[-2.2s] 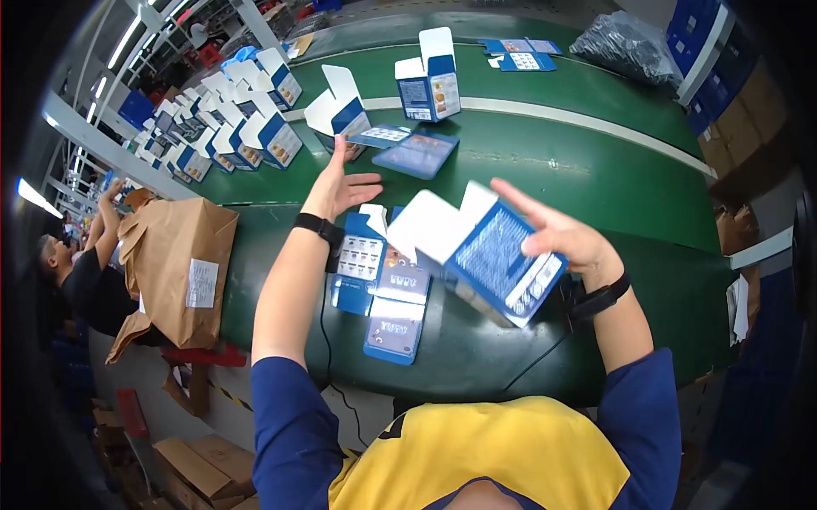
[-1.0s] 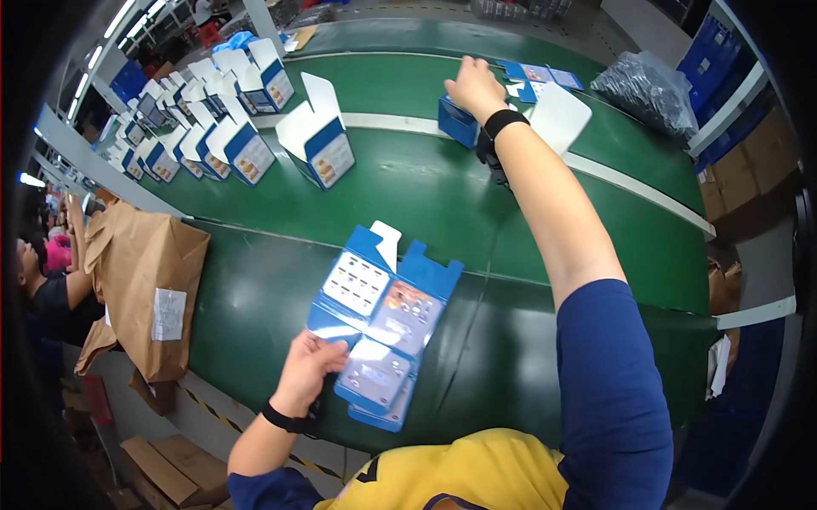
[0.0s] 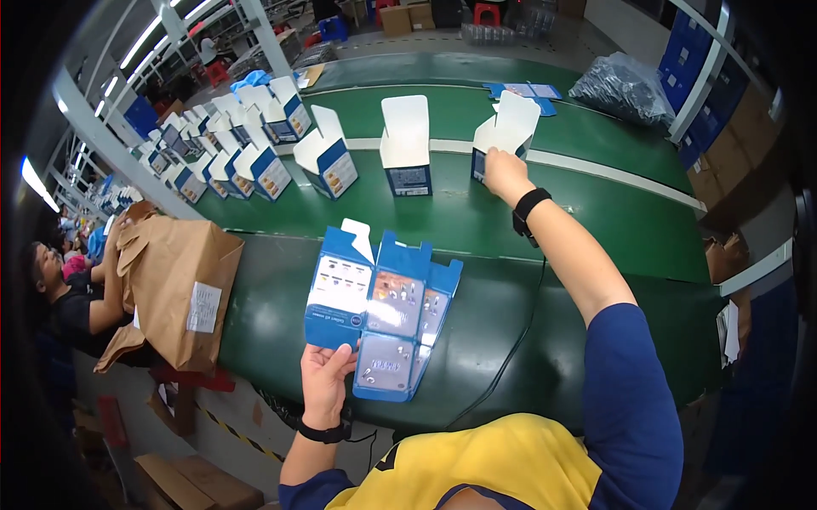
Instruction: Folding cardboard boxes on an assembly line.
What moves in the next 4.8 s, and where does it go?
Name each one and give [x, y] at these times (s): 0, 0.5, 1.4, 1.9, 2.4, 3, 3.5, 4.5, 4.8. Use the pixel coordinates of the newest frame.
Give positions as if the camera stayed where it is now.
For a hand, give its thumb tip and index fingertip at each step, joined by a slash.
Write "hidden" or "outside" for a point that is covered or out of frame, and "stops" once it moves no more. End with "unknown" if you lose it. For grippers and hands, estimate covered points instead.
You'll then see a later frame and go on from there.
blue and white cardboard box: [504, 138] [482, 153] stops
blue and white cardboard box: [370, 306] [404, 297] [544, 323] [553, 349] [570, 335] [566, 332] [604, 319] [567, 176] [567, 176]
blue and white cardboard box: [431, 312] [431, 312] [431, 312] [431, 312] [431, 312] [431, 312] [431, 312] [431, 312] [487, 304]
left hand: [350, 343]/[342, 329] [386, 348]/[373, 326] [540, 407]/[522, 317] [480, 349]/[447, 291] [521, 351]/[535, 331] [525, 356]/[543, 315] [573, 362]/[576, 286] [434, 321]/[413, 244] [433, 313]/[411, 240]
right hand: [486, 167]/[492, 156] [494, 231]/[471, 213] [552, 345]/[553, 221] [554, 408]/[549, 274] [575, 322]/[563, 240] [532, 341]/[524, 286] [644, 292]/[601, 227] [532, 214]/[576, 174] [485, 299]/[493, 261]

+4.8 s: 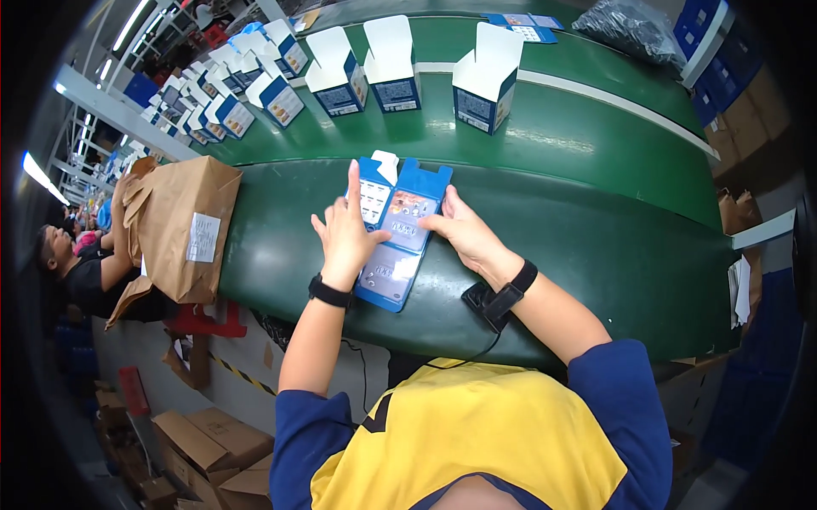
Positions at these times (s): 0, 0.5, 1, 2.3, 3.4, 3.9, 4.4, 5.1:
blue and white cardboard box: [396, 227] [409, 235] [429, 233] [487, 187] [574, 209] [574, 208] [563, 211] [571, 215]
left hand: [381, 239]/[348, 166] [398, 237]/[352, 169] [411, 239]/[357, 176] [383, 177]/[352, 146] [494, 263]/[476, 212] [493, 258]/[480, 216] [479, 247]/[501, 209] [523, 263]/[525, 175]
right hand: [417, 224]/[443, 185] [403, 240]/[436, 196] [419, 235]/[445, 195] [432, 283]/[437, 197] [510, 212]/[516, 134] [511, 222]/[510, 151] [494, 228]/[485, 180] [559, 197]/[523, 143]

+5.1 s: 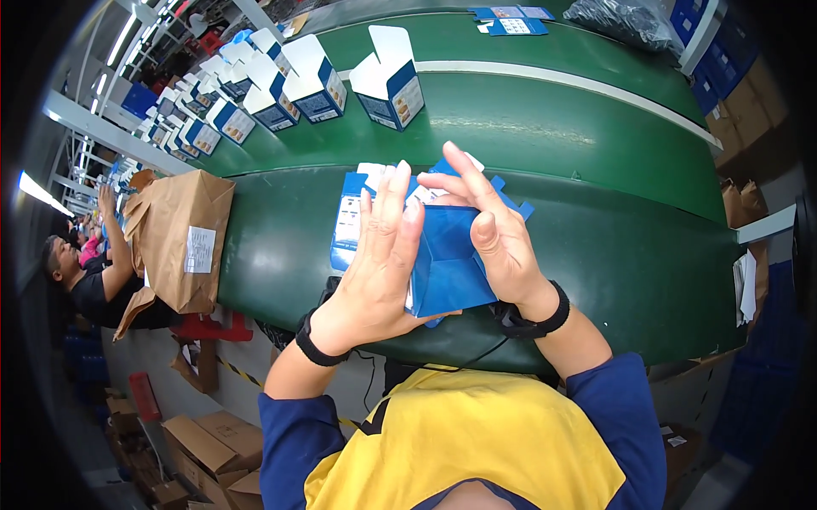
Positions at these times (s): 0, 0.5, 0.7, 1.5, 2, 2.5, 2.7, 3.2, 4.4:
blue and white cardboard box: [449, 259] [470, 110] [515, 85] [494, 95] stops
blue and white cardboard box: [466, 191] [466, 191] [466, 191] [353, 243] [450, 194] [438, 230] [443, 236] [466, 217] [496, 197]
left hand: [463, 298]/[435, 198] [419, 196]/[403, 134] [447, 219]/[433, 153] [323, 204]/[264, 172] [457, 260]/[420, 166] [425, 255]/[395, 190] [422, 249]/[379, 185] [448, 258]/[404, 195] [474, 222]/[517, 184]
right hand: [480, 223]/[448, 155] [488, 136]/[490, 103] [508, 114]/[554, 73] [422, 243]/[395, 224] [442, 229]/[468, 131] [460, 292]/[482, 125] [473, 310]/[465, 141] [465, 243]/[478, 133] [493, 206]/[496, 158]

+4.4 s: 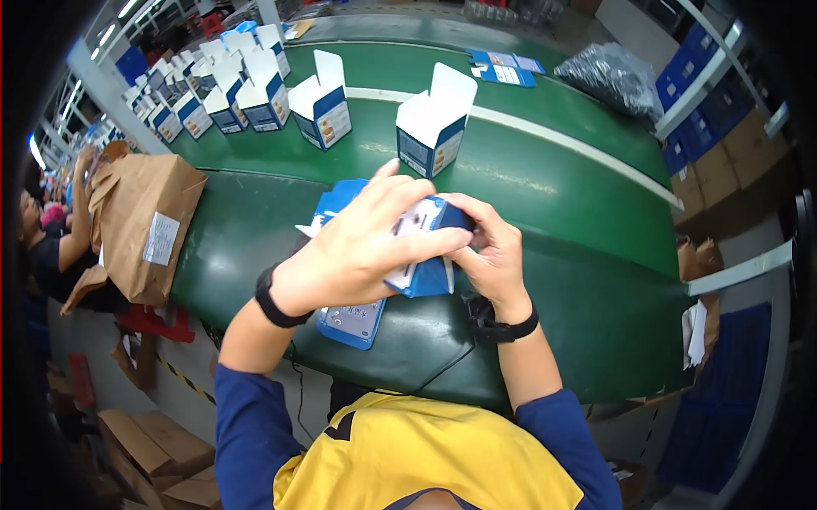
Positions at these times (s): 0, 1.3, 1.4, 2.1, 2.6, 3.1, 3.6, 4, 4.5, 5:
blue and white cardboard box: [419, 245] [518, 143] [518, 127] [373, 102] stops
blue and white cardboard box: [351, 287] [351, 287] [351, 287] [361, 257] [330, 287] [478, 279] [497, 300] [507, 300] [512, 306] [527, 311]
left hand: [408, 267]/[455, 231] [371, 210]/[351, 138] [357, 250]/[342, 181] [365, 241]/[339, 182] [363, 221]/[322, 177] [474, 343]/[474, 263] [432, 291]/[398, 256] [448, 311]/[461, 288] [453, 320]/[459, 284] [471, 331]/[488, 261]
right hand: [430, 252]/[440, 201] [503, 175]/[549, 123] [496, 153]/[558, 119] [412, 139]/[452, 103] [414, 285]/[412, 247] [460, 290]/[528, 174] [463, 336]/[482, 197] [519, 281]/[498, 183] [468, 308]/[473, 240] [498, 292]/[491, 218]

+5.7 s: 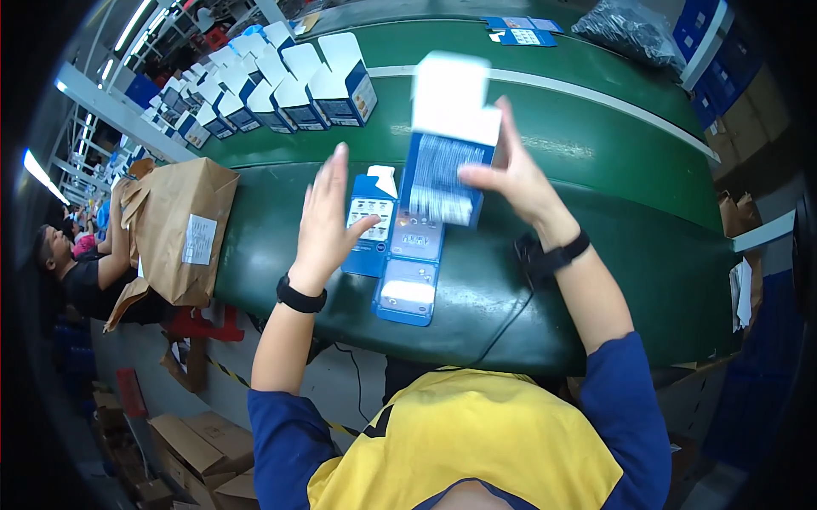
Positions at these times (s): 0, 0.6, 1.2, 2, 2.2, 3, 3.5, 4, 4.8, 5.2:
blue and white cardboard box: [451, 147] [489, 99] stops
blue and white cardboard box: [398, 249] [409, 240] [392, 232] [472, 269] [474, 285] [497, 263] [489, 274] [517, 274] [505, 230] [508, 103]
left hand: [385, 222]/[369, 162] [377, 246]/[354, 178] [342, 208]/[319, 191] [483, 308]/[436, 224] [457, 280]/[392, 189] [501, 302]/[480, 237] [479, 295]/[491, 246] [511, 331]/[502, 218] [489, 273]/[521, 260] [433, 263]/[405, 195]
right hand: [466, 166]/[474, 117] [446, 227]/[475, 195] [428, 293]/[484, 205] [514, 340]/[556, 151] [521, 364]/[517, 171] [505, 283]/[511, 218] [482, 273]/[477, 213] [561, 226]/[537, 171] [552, 196]/[520, 168] [512, 137]/[547, 85]

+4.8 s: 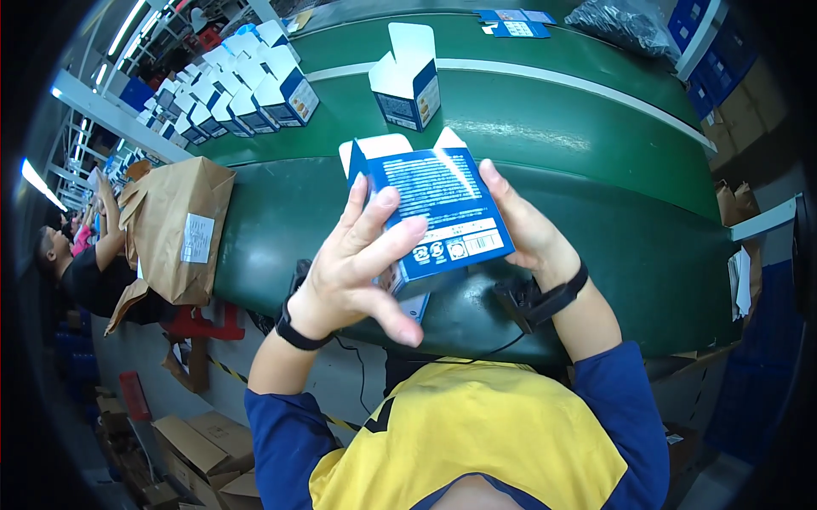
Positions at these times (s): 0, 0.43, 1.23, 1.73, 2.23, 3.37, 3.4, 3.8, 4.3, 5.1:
blue and white cardboard box: [431, 210] [466, 84] [455, 81] stops
blue and white cardboard box: [365, 183] [365, 183] [414, 232] [478, 237] [480, 244] [588, 254] [585, 253] [570, 254] [601, 258] [620, 263]
left hand: [418, 255]/[417, 239] [385, 248]/[355, 182] [378, 207]/[333, 177] [438, 242]/[428, 188] [461, 302]/[451, 235] [513, 289]/[499, 250] [514, 289]/[499, 247] [501, 288]/[520, 265] [522, 292]/[531, 246] [557, 316]/[547, 218]
right hand: [476, 172]/[457, 147] [468, 118]/[504, 63] [451, 248]/[506, 161] [452, 285]/[466, 166] [503, 319]/[521, 145] [546, 248]/[532, 145] [533, 251]/[534, 144] [546, 241]/[544, 141] [564, 267]/[551, 214] [606, 199]/[573, 164]

